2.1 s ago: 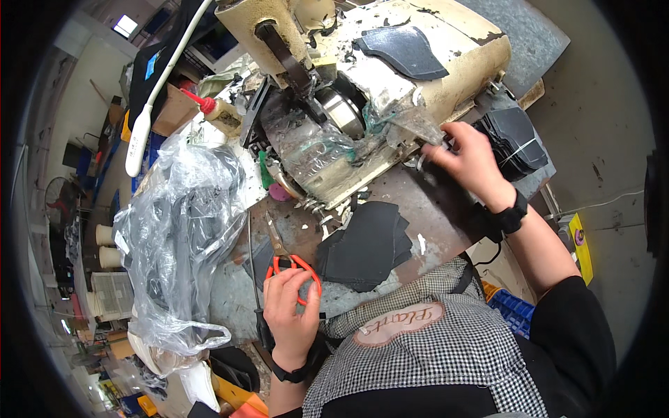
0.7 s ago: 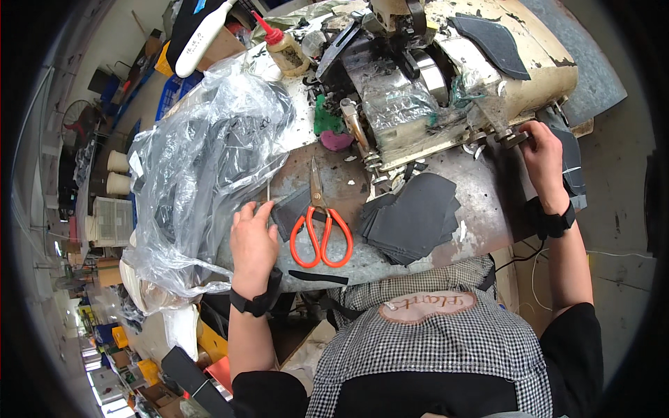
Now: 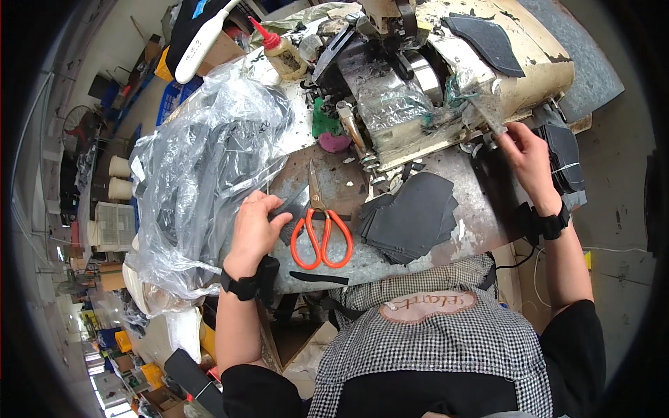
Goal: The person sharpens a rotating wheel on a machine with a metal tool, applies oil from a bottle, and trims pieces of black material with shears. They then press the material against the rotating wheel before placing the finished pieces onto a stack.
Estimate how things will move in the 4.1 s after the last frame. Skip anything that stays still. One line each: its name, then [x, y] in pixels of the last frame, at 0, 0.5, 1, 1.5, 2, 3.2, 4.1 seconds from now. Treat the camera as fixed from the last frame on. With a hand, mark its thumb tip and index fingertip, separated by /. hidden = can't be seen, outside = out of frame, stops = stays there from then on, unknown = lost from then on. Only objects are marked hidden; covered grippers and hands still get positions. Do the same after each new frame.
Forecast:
curved black leather piece: [293, 209] [278, 194] [298, 200] [301, 210] [320, 205] [306, 210] [377, 148]
left hand: [286, 219]/[277, 205] [269, 209]/[273, 198] [286, 223]/[284, 197] [292, 236]/[286, 205] [307, 230]/[302, 204] [275, 177]/[283, 193] [327, 126]/[309, 84]
right hand: [499, 132]/[505, 133] [503, 132]/[507, 130] [494, 142]/[505, 130] [498, 143]/[501, 130] [499, 143]/[512, 129] [491, 149]/[504, 137] [443, 124]/[449, 113]

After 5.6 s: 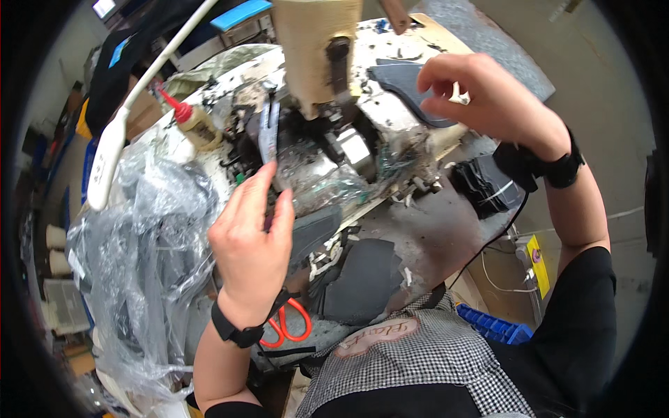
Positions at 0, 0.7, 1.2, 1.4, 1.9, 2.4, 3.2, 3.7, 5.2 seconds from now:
slotted metal guide bar: [269, 127] [269, 127] [269, 127] [269, 127] [269, 127] [255, 126] [271, 129] [273, 113] [275, 129]
left hand: [281, 193]/[271, 164] [269, 206]/[261, 169] [271, 208]/[262, 167] [271, 207]/[260, 169] [289, 207]/[273, 165] [254, 243]/[246, 236] [287, 83]/[268, 82] [281, 141]/[260, 121] [285, 82]/[260, 98]
right hand: [432, 102]/[432, 90] [481, 125]/[483, 136] [488, 117]/[492, 123] [503, 102]/[503, 109] [396, 116]/[379, 98] [292, 188]/[262, 155] [276, 186]/[269, 172] [315, 202]/[310, 189] [283, 168]/[295, 158]

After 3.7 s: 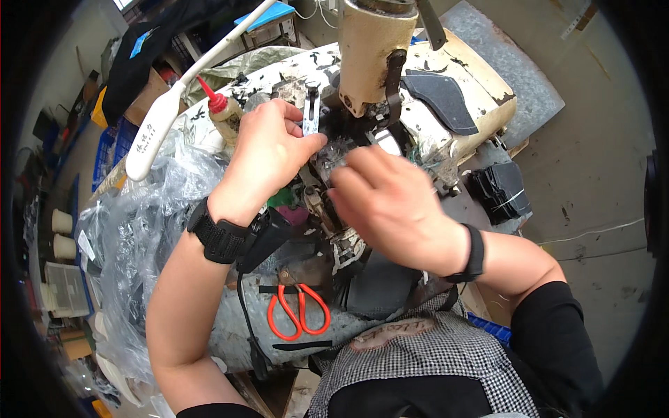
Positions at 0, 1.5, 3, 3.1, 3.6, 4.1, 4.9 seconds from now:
slotted metal guide bar: [310, 113] [311, 128] [316, 126] [312, 128] [313, 129] [344, 137] [343, 132]
left hand: [315, 140]/[295, 119] [319, 86]/[294, 98] [313, 89]/[299, 83] [314, 89]/[298, 85] [318, 88]/[292, 101] [340, 126]/[320, 144] [328, 119]/[321, 132]
right hand: [348, 195]/[346, 183] [318, 164]/[329, 155] [328, 191]/[326, 152] [325, 192]/[323, 153] [326, 195]/[324, 153] [338, 213]/[340, 165] [360, 215]/[369, 166]

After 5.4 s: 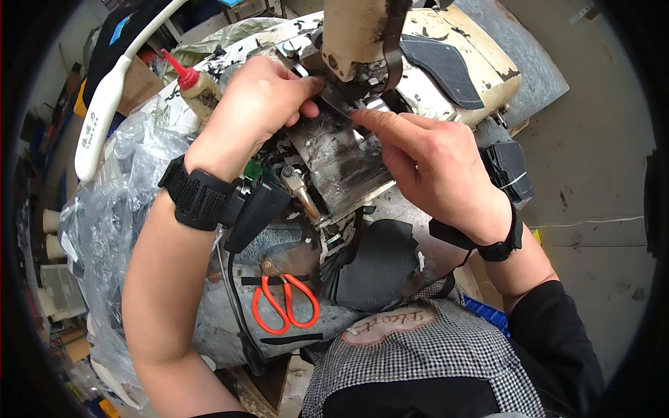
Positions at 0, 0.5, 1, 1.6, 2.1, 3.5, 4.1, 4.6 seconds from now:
left hand: [322, 82]/[307, 104] [324, 82]/[311, 101] [325, 79]/[312, 100] [308, 55]/[299, 44] [295, 43]/[286, 47] [297, 45]/[289, 43] [289, 49]/[283, 45] [258, 158]/[243, 138]
right hand: [389, 149]/[365, 119] [388, 143]/[365, 118] [394, 140]/[360, 114] [394, 141]/[364, 119] [392, 144]/[365, 122] [393, 137]/[360, 115] stops

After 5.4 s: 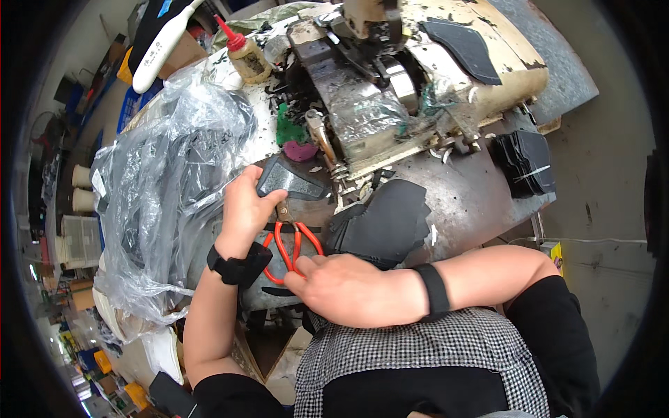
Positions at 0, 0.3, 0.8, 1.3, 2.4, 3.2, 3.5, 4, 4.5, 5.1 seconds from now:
orange-handled shears: [290, 234] [287, 234] [271, 238] [284, 270] [422, 275] [408, 269] [404, 269] [395, 266] [390, 264] [346, 250]
curved black leather piece: [287, 181] [255, 181] [217, 246] [204, 260] [304, 200] [289, 201] [280, 211] [289, 228] [296, 241] [287, 252]
left hand: [280, 194]/[261, 178] [243, 187]/[236, 180] [199, 244]/[199, 235] [200, 261]/[181, 233] [306, 218]/[256, 168] [313, 219]/[263, 176] [309, 226]/[263, 185] [320, 240]/[289, 205] [334, 252]/[308, 218] [331, 269]/[311, 236]
right hand: [315, 296]/[307, 282] [298, 262]/[296, 251] [289, 262]/[298, 225] [288, 300]/[293, 279] [404, 336]/[392, 286] [393, 318]/[408, 279] [385, 298]/[413, 279] [372, 295]/[403, 276] [366, 290]/[390, 274] [327, 276]/[351, 273]

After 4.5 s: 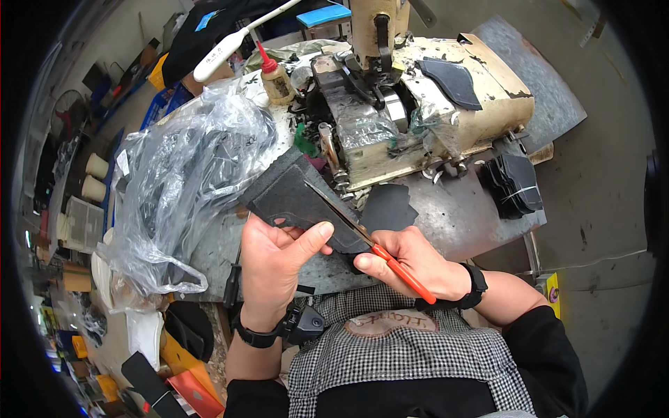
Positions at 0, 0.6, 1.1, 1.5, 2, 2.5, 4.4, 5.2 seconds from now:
orange-handled shears: [374, 247] [338, 228] [275, 216] [295, 219] stops
curved black leather piece: [298, 204] [290, 219] [219, 254] [225, 232] [357, 151] [344, 127] [374, 150] [357, 131]
left hand: [327, 224]/[310, 196] [323, 245]/[310, 216] [230, 253]/[225, 245] [243, 242]/[242, 241] [356, 165]/[346, 145] [327, 123]/[325, 120] [356, 146]/[361, 160] [315, 113]/[339, 123]
right hand: [352, 268]/[376, 268] [319, 245]/[341, 262] [267, 234]/[278, 244] [338, 229]/[339, 215] [402, 165]/[392, 138] [388, 153]/[375, 122] outside [403, 163]/[391, 135]

